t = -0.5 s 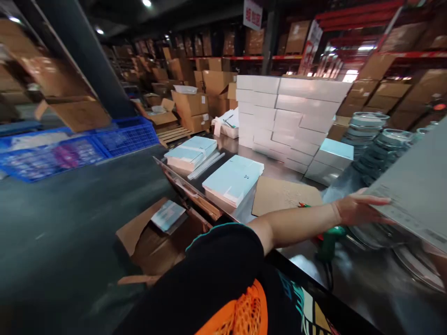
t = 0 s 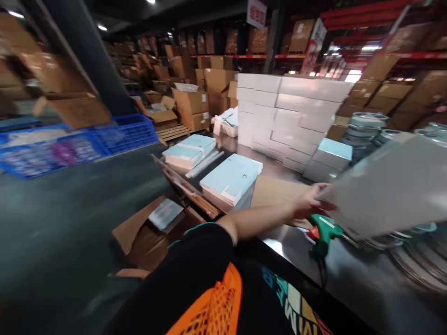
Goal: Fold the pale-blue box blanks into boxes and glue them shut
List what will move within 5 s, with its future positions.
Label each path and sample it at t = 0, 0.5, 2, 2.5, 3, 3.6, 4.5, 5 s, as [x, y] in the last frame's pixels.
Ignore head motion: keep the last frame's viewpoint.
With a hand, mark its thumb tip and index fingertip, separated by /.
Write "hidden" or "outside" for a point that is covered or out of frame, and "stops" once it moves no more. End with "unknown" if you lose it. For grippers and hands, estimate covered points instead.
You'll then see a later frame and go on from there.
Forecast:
pale-blue box: [388, 186] [297, 224] [276, 212] [291, 222] [291, 218] [295, 226] [361, 140] [341, 148]
pale-blue box: [232, 176] [232, 176] [232, 176] [232, 176] [232, 176] [232, 176] [232, 183] [249, 170]
green hot glue gun: [324, 233] [324, 233] hidden [314, 226] [325, 241] stops
left hand: [336, 213]/[332, 189] [280, 246]/[278, 221] [270, 205]/[268, 195] [296, 226]/[289, 209] [286, 209]/[282, 198] [289, 215]/[283, 200] [233, 175]/[223, 167] [240, 164]/[232, 167]

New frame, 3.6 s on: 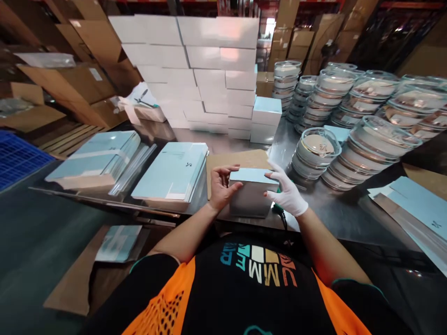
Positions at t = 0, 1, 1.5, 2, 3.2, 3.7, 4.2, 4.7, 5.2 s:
pale-blue box: [251, 191] [286, 86] [272, 99] stops
pale-blue box: [172, 170] [180, 173] [189, 152] [258, 178] [240, 190] [254, 189] [251, 193] [260, 191] [259, 191]
green hot glue gun: [277, 207] [277, 207] [277, 207] [277, 207] [290, 174] [272, 183] [285, 183] [287, 210] [287, 210]
left hand: [240, 185]/[233, 172] [175, 165]/[159, 160] [171, 151]/[167, 156] [246, 186]/[223, 148] [224, 174]/[221, 161] [256, 189]/[247, 173] [240, 181]/[234, 165] [248, 187]/[240, 171] [251, 195]/[249, 182]
right hand: [262, 192]/[263, 176] [302, 82]/[300, 87] unknown

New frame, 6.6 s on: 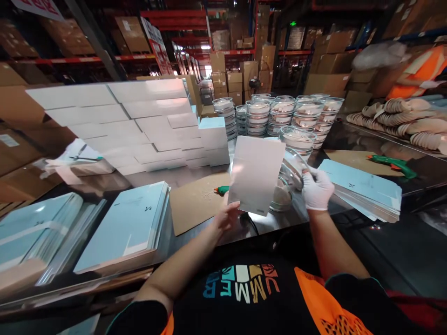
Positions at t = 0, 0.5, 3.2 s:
pale-blue box: [256, 174] [228, 206] [195, 205]
round clear plastic container: [293, 169] [225, 190] hidden
left hand: [240, 203]/[238, 192] [218, 234]/[208, 213] [190, 207]/[189, 197]
right hand: [304, 170]/[302, 170] [234, 179]/[230, 172] [219, 181]/[218, 178]

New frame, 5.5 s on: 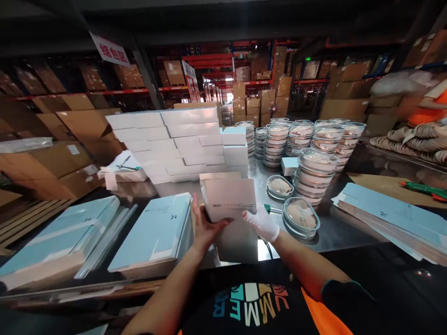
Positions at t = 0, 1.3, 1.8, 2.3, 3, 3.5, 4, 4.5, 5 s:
pale-blue box: [231, 212] [216, 221] [220, 213] [226, 225] [230, 218] [193, 164] [223, 215] [228, 223] [222, 223]
green hot glue gun: [267, 208] hidden [248, 201] [256, 216] [253, 220] [249, 224] stops
round clear plastic container: [301, 215] [301, 215] [301, 215] [301, 215] [301, 215] [300, 214] [276, 202] [228, 215] hidden
left hand: [226, 218]/[199, 195] [206, 216]/[199, 204] [221, 219]/[212, 206] [212, 215]/[208, 203] [224, 225]/[226, 212] [197, 207]/[173, 187] [223, 238]/[208, 218] [225, 240]/[213, 220] [216, 234]/[209, 221]

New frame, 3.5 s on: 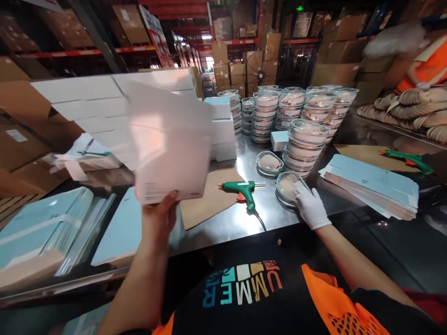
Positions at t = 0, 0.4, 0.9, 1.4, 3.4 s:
pale-blue box: [170, 141] [213, 195] [218, 202] [213, 203] [215, 200]
round clear plastic container: [291, 187] [268, 179] [215, 195] hidden hidden
left hand: [180, 191]/[148, 170] [215, 217]/[198, 199] [217, 219]/[203, 201] [207, 215]/[198, 203] [207, 203]/[197, 194]
right hand: [295, 198]/[291, 194] [282, 167]/[278, 165] [231, 206]/[234, 179] [232, 185]/[234, 175] [222, 192]/[220, 176]

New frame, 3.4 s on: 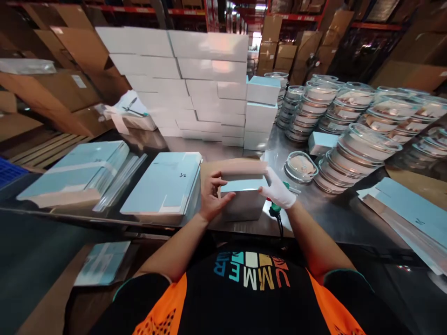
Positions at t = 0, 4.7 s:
pale-blue box: [241, 193] [268, 71]
pale-blue box: [164, 182] [246, 206]
green hot glue gun: [275, 208] [276, 190]
left hand: [233, 193]/[225, 181] [224, 183]/[220, 170]
right hand: [252, 187]/[251, 169] [279, 172]/[278, 184]

